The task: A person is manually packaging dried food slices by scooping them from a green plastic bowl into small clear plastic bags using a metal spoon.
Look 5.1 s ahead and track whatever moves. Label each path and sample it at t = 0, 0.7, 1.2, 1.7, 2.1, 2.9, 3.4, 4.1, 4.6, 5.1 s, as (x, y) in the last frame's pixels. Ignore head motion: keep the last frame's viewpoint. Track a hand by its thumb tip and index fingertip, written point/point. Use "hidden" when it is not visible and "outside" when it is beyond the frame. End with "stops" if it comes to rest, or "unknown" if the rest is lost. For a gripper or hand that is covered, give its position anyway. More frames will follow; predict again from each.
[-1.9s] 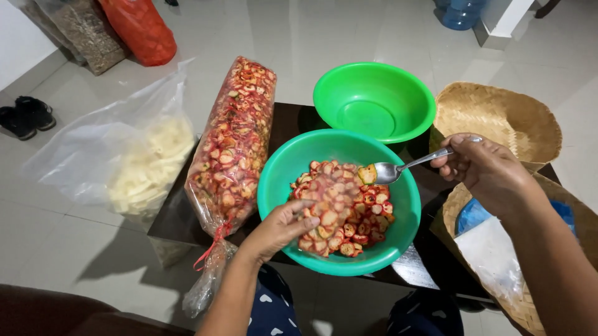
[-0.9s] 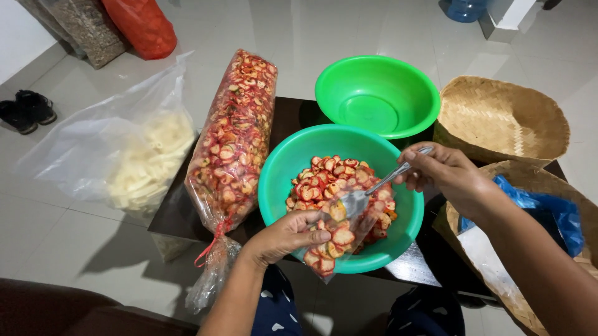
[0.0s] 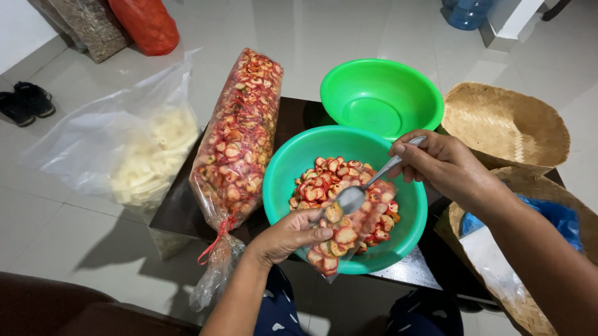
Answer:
metal spoon: (372, 180) (373, 171) (415, 142) (371, 179) (371, 179) (356, 188) (349, 186) (346, 189) (351, 190) (385, 176)
small clear plastic bag of dried slices: (343, 229) (338, 224) (309, 193) (294, 179) (299, 182) (298, 181) (298, 180) (296, 179) (294, 179) (305, 183)
left hand: (332, 236)/(344, 221) (327, 229)/(340, 217) (306, 200)/(307, 188) (294, 190)/(290, 172) (299, 190)/(293, 171) (298, 190)/(293, 171) (297, 189)/(293, 172) (295, 188)/(291, 172) (293, 187)/(289, 172) (303, 193)/(303, 179)
right hand: (399, 150)/(393, 158) (400, 135)/(393, 160) (464, 124)/(452, 131) (392, 169)/(389, 165) (394, 166)/(388, 166) (379, 170)/(377, 171) (367, 170)/(364, 169) (368, 174)/(366, 175) (372, 175)/(367, 179) (417, 158)/(410, 160)

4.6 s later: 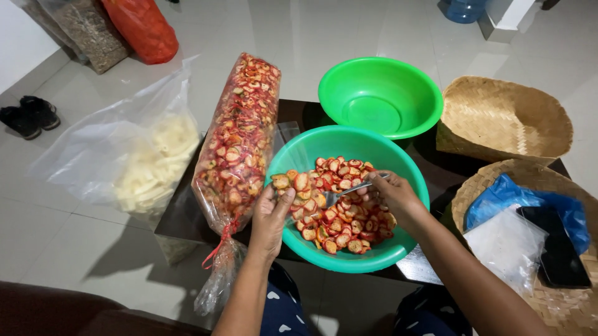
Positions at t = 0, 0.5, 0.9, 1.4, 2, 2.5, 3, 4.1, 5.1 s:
metal spoon: (351, 189) (385, 174) (410, 155) (401, 156) (375, 183) (373, 178) (376, 165) (369, 172) (368, 180)
small clear plastic bag of dried slices: (293, 181) (304, 184) (326, 206) (336, 218) (338, 223) (338, 223) (338, 220) (308, 191) (308, 191)
left hand: (292, 188)/(288, 174) (302, 194)/(302, 181) (326, 225)/(326, 200) (332, 241)/(338, 217) (333, 243)/(340, 221) (332, 243)/(340, 222) (332, 242)/(339, 221) (314, 204)/(304, 188) (316, 205)/(305, 186)
right hand: (371, 173)/(367, 177) (415, 155)/(409, 157) (453, 126)/(442, 134) (429, 122)/(423, 140) (390, 151)/(385, 163) (384, 149)/(376, 164) (398, 134)/(387, 153) (382, 168)/(381, 162) (392, 163)/(387, 164)

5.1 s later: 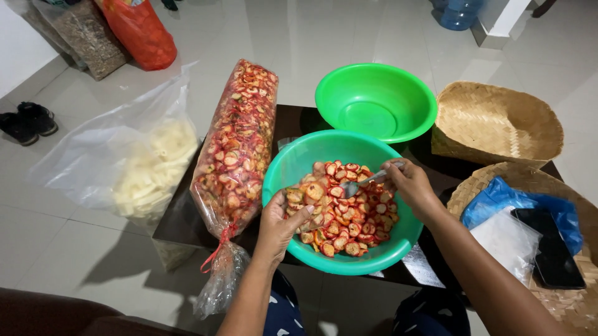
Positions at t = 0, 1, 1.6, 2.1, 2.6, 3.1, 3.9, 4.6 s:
metal spoon: (365, 182) (371, 179) (398, 145) (376, 155) (362, 172) (357, 170) (358, 166) (356, 164)
small clear plastic bag of dried slices: (306, 193) (305, 192) (325, 210) (331, 216) (333, 220) stops
left hand: (314, 206)/(303, 189) (311, 201)/(301, 180) (326, 219)/(325, 199) (329, 230)/(327, 200) (333, 233)/(334, 209) (334, 235)/(337, 213) stops
right hand: (388, 165)/(384, 166) (396, 159)/(391, 164) (435, 111)/(428, 123) (405, 119)/(399, 132) (381, 138)/(377, 145) (374, 139)/(371, 146) (375, 133)/(370, 142) (374, 131)/(369, 138)

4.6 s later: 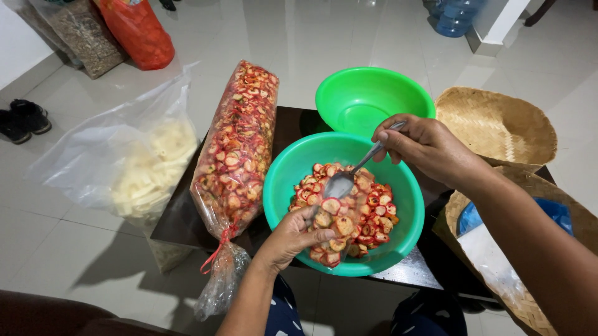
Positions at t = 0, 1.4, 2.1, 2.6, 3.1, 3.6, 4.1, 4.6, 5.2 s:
metal spoon: (360, 165) (407, 121) (404, 194) (402, 195) (402, 200) (411, 209) (402, 208) (389, 209) (398, 203)
small clear plastic bag of dried slices: (336, 222) (315, 200) (308, 192) (312, 191) (312, 185) (318, 188) (321, 188) (320, 189) (326, 191)
left hand: (339, 234)/(340, 213) (318, 212)/(314, 199) (316, 201)/(304, 186) (320, 201)/(309, 185) (321, 193)/(309, 182) (327, 196)/(314, 183) (329, 197)/(317, 183) stops
right hand: (378, 134)/(372, 140) (447, 100)/(435, 116) (429, 187)/(424, 183) (426, 188)/(422, 186) (425, 192)/(419, 193) (440, 201)/(433, 200) (432, 199)/(424, 200) (409, 197)/(404, 198) (428, 189)/(420, 191)

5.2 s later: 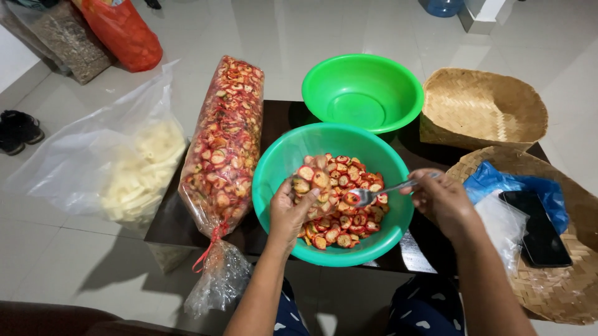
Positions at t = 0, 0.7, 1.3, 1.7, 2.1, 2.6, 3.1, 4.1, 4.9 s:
metal spoon: (387, 189) (414, 138) (399, 173) (394, 177) (398, 170) (425, 117) (390, 172) (383, 172) (374, 175)
small clear plastic bag of dried slices: (312, 182) (349, 211) (354, 235) (353, 238) (350, 239) (325, 210) (300, 186) (307, 181) (309, 181)
left hand: (319, 189)/(307, 173) (349, 231)/(351, 212) (346, 251)/(354, 228) (346, 253)/(349, 236) (342, 254)/(347, 233) (325, 230)/(322, 209) (307, 194)/(293, 178) (316, 188)/(303, 173) (317, 189)/(304, 174)
right hand: (416, 173)/(409, 176) (454, 102)/(445, 114) (418, 129)/(411, 163) (412, 135)/(405, 165) (419, 126)/(410, 154) (471, 81)/(459, 90) (417, 162)/(413, 161) (404, 163)/(400, 164) (394, 161)/(390, 164)

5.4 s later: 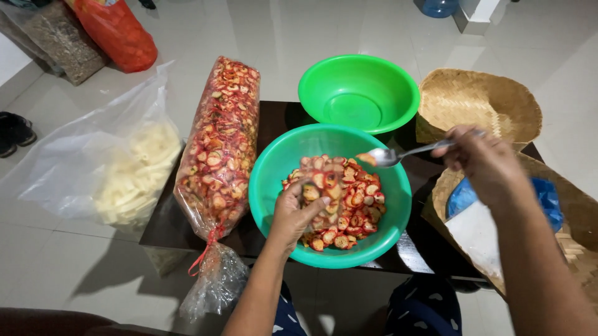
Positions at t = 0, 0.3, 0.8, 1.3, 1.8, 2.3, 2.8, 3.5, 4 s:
metal spoon: (411, 152) (431, 137) (427, 161) (409, 179) (393, 183) (404, 153) (381, 166) (356, 176) (352, 177)
small clear plastic bag of dried slices: (321, 189) (344, 207) (345, 244) (352, 254) (350, 256) (338, 238) (293, 195) (288, 197) (286, 198)
left hand: (328, 199)/(322, 181) (347, 225)/(347, 205) (340, 261)/(351, 237) (347, 271)/(352, 255) (348, 270)/(344, 257) (334, 251)/(339, 234) (298, 201)/(291, 186) (295, 202)/(288, 191) (294, 203)/(287, 191)
right hand: (459, 131)/(447, 137) (480, 100)/(466, 118) (469, 111)/(495, 158) (437, 139)/(424, 152) (411, 142)/(408, 165) (443, 109)/(430, 121) (407, 151)/(402, 149) (370, 165)/(369, 160) (372, 162)/(369, 163)

